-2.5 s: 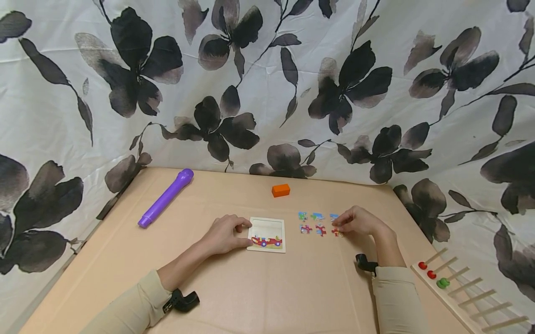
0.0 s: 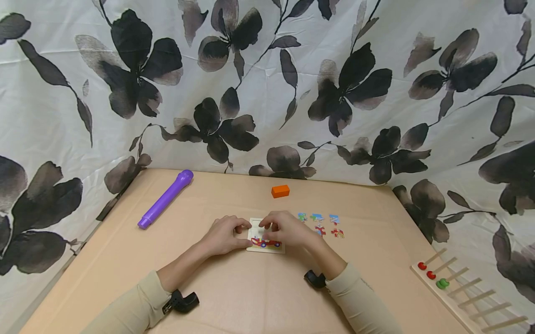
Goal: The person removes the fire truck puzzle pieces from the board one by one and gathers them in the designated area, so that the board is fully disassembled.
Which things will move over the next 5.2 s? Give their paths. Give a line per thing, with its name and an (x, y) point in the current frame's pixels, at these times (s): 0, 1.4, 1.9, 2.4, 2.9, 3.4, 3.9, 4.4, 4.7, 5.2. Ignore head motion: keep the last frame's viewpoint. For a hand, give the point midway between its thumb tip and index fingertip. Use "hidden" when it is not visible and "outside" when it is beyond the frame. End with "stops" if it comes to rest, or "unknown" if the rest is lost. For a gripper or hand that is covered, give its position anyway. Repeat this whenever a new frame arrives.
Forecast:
puzzle piece with red and white truck front: (256, 242) (256, 241) (256, 240) (256, 240) (258, 239) (259, 239) (266, 232) (279, 227) (287, 224) (299, 224)
right hand: (259, 233) (255, 244) (256, 242) (256, 237) (259, 234) (259, 234) (268, 227) (279, 223) (288, 220) (298, 219)

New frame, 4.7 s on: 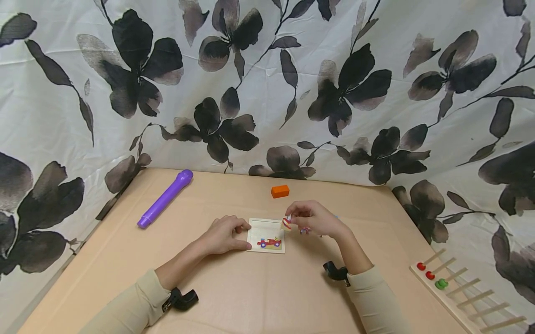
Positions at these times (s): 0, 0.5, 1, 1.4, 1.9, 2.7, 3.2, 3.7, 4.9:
puzzle piece with red and white truck front: (287, 224) (298, 224) (305, 228) (307, 237) (307, 240) (306, 243) stops
right hand: (287, 220) (298, 219) (305, 224) (307, 233) (306, 238) (304, 242) (304, 242) (304, 242) (278, 230)

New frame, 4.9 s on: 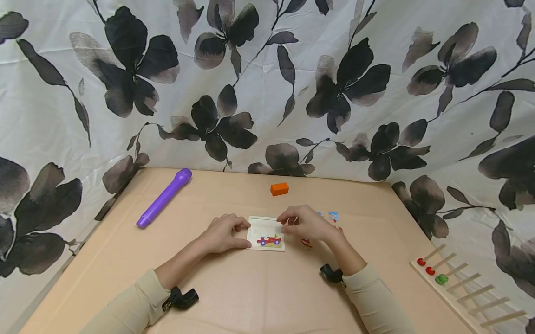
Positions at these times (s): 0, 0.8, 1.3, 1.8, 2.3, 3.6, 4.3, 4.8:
right hand: (278, 228) (263, 238) (262, 243) stops

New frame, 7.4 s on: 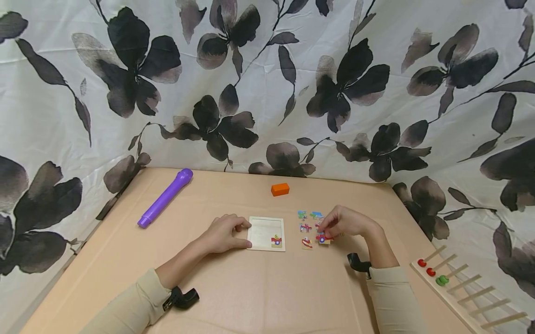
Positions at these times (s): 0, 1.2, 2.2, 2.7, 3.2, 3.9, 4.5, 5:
right hand: (322, 236) (321, 241) (321, 241) (320, 240) (312, 226) (293, 222) (281, 231) (275, 237)

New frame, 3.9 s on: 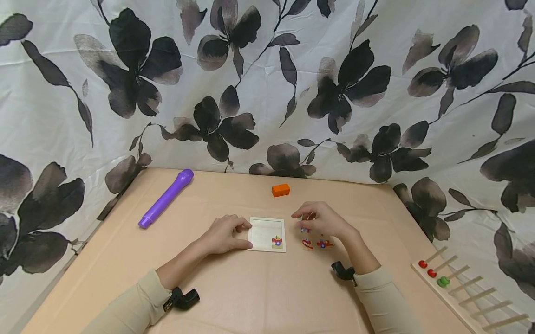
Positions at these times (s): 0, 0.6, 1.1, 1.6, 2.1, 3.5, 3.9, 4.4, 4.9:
corner puzzle piece with wheel and yellow detail: (277, 242) (277, 242) (277, 242) (277, 243) (277, 243) (277, 241) (281, 238) (288, 235) (297, 233)
right hand: (294, 223) (282, 231) (275, 238) (274, 245) (274, 246) (274, 243) (279, 238) (287, 234) (295, 232)

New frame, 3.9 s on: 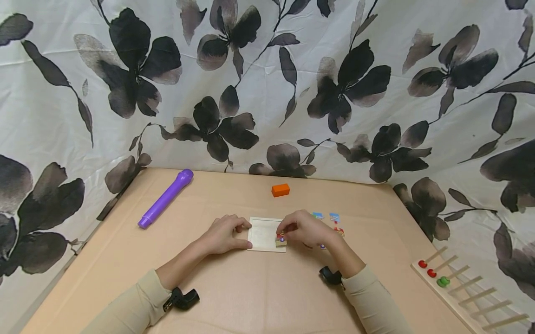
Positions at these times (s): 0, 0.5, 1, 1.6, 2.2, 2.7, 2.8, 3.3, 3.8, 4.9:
corner puzzle piece with wheel and yellow detail: (281, 238) (288, 235) (297, 233) (311, 233) (323, 236) (334, 239) (335, 240) (340, 243) stops
right hand: (278, 238) (286, 234) (294, 232) (310, 232) (322, 233) (333, 237) (335, 238) (338, 240) stops

